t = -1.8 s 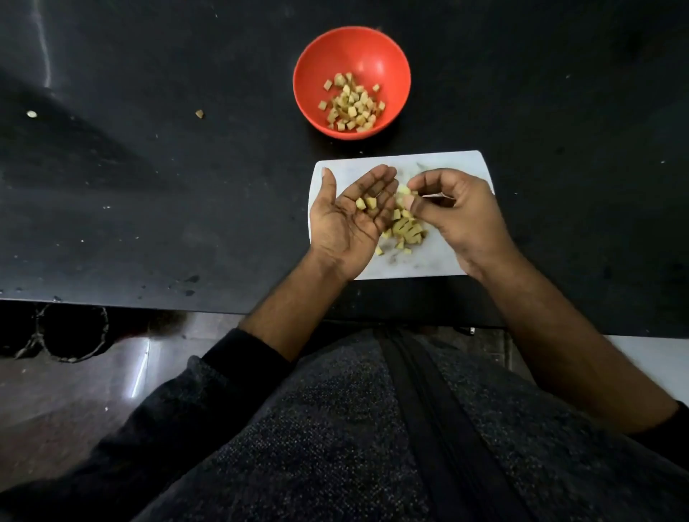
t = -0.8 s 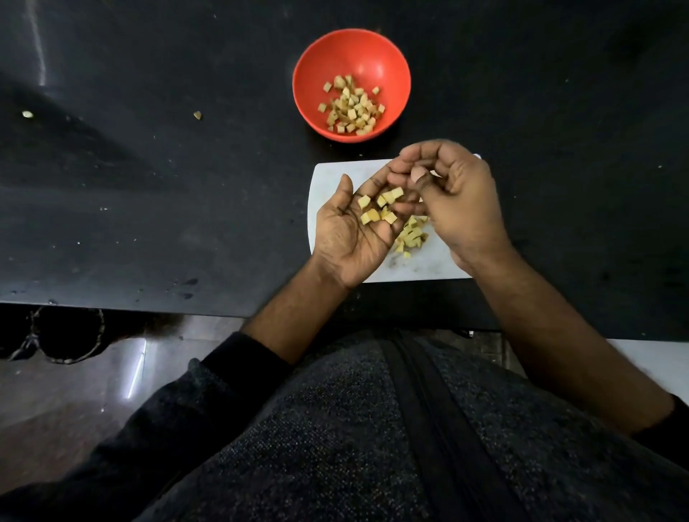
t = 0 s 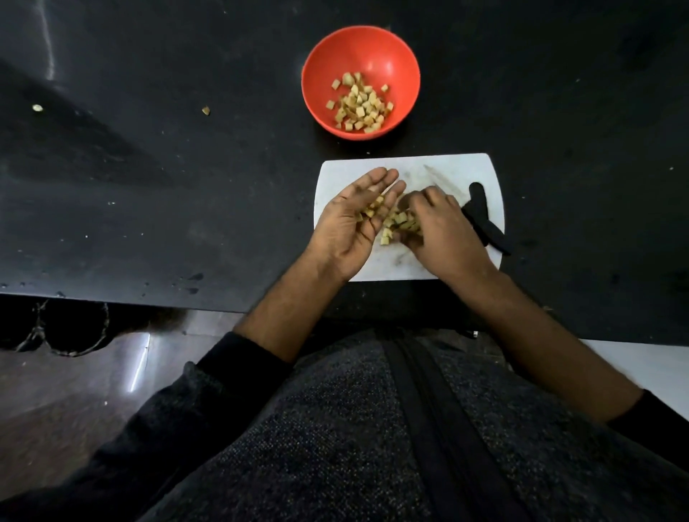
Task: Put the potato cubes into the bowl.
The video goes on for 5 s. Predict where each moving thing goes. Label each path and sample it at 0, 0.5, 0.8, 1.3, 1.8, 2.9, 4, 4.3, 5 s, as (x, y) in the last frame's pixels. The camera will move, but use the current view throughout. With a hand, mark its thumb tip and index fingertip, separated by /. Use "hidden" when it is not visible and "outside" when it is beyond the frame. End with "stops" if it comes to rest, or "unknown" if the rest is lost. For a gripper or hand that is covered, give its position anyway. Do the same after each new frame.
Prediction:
diced potato cubes: (388, 217) (397, 224) (393, 220) (349, 218) (357, 217) (386, 190) (402, 220) (396, 212) (373, 217)
left hand: (378, 194)/(387, 180) (386, 210)/(392, 185) (370, 211)/(381, 192) (347, 187)/(367, 189) (358, 187)/(378, 189) (361, 164)/(410, 156) (413, 220)/(416, 193) (390, 219)/(392, 175) (371, 192)/(369, 173)
right hand: (396, 237)/(406, 208) (418, 223)/(406, 207) (396, 235)/(401, 204) (401, 250)/(401, 214) (415, 225)/(410, 214) (413, 185)/(391, 160) (425, 224)/(425, 196) (406, 204)/(402, 181) (364, 224)/(364, 189)

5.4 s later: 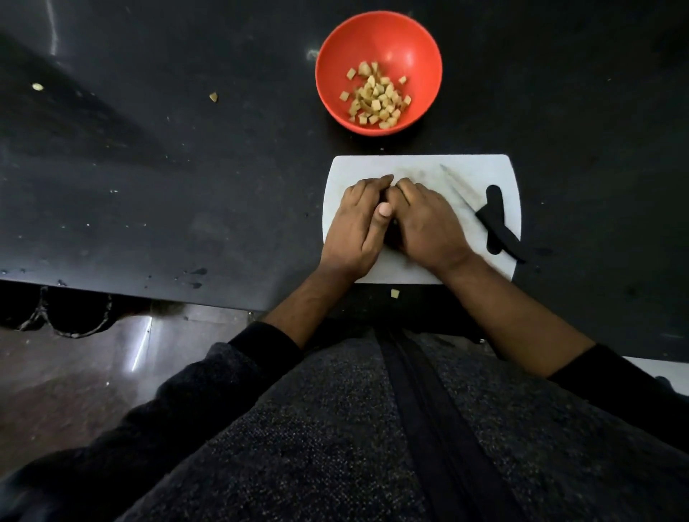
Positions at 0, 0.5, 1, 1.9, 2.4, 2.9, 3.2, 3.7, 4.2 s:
diced potato cubes: (393, 221) (417, 198) (421, 166) (369, 67) (386, 217) stops
left hand: (388, 196)/(389, 180) (387, 192)/(390, 180) (384, 140)/(418, 132) (306, 18)/(372, 23) (290, 97)/(359, 90) (315, 171)/(370, 172) (338, 179)/(382, 183) (342, 184)/(378, 182) (351, 185)/(365, 173)
right hand: (385, 206)/(389, 196) (422, 170)/(410, 180) (419, 144)/(401, 146) (428, 17)/(379, 34) (451, 93)/(417, 101) (388, 283)/(401, 219) (394, 304)/(392, 280) (404, 259)/(410, 247) (394, 236)/(421, 189)

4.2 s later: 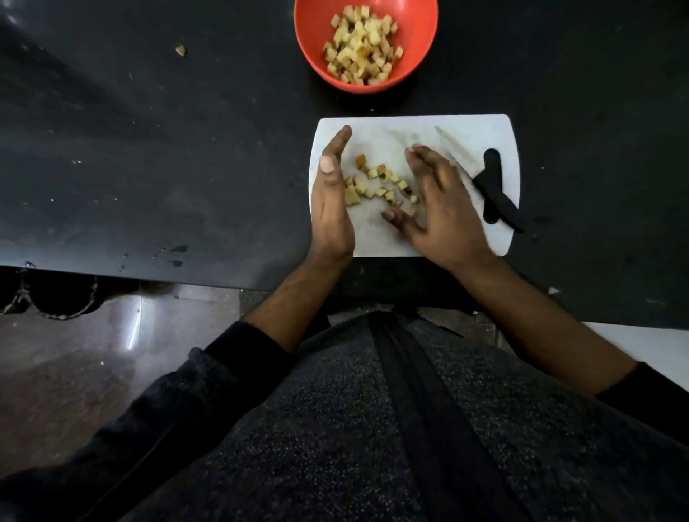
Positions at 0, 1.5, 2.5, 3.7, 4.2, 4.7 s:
diced potato cubes: (382, 185) (420, 144) (375, 19) (364, 44) stops
left hand: (337, 149)/(354, 137) (329, 130)/(385, 129) outside (320, 145)/(378, 148) (322, 152)/(372, 157) (341, 152)/(387, 159)
right hand: (386, 206)/(414, 153) (415, 104)/(418, 123) outside (404, 214)/(389, 177) (423, 213)/(411, 202) (425, 192)/(415, 183)

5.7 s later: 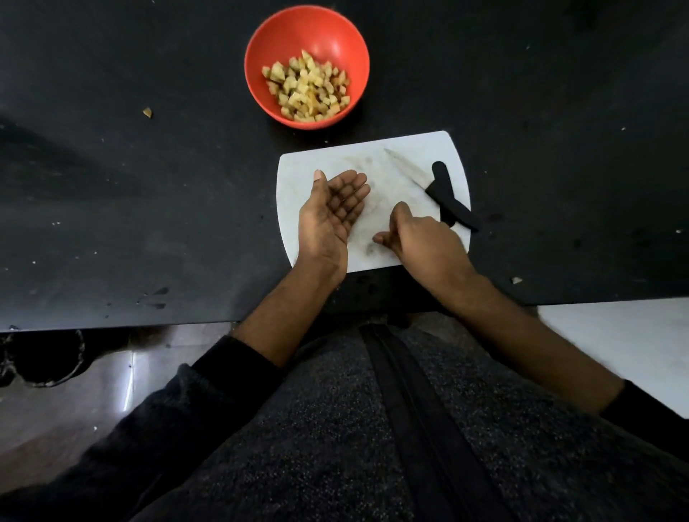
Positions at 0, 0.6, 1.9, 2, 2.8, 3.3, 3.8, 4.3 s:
diced potato cubes: (406, 207) (387, 205) (311, 86) stops
black-handled knife: (433, 189) (433, 189) hidden hidden (434, 184) (450, 184) (473, 183) (440, 182)
left hand: (321, 175)/(356, 180) (296, 169)/(339, 171) (200, 28)/(273, 27) (208, 32)/(277, 32) (351, 134)/(381, 137) (368, 150)/(390, 153) (382, 172)/(372, 153) (354, 209)/(302, 180)
right hand: (373, 230)/(401, 226) (379, 194)/(360, 199) outside/(313, 19) outside/(320, 19) (441, 203)/(434, 180) (439, 202)/(445, 183) (462, 203)/(467, 181) (431, 206)/(438, 181)

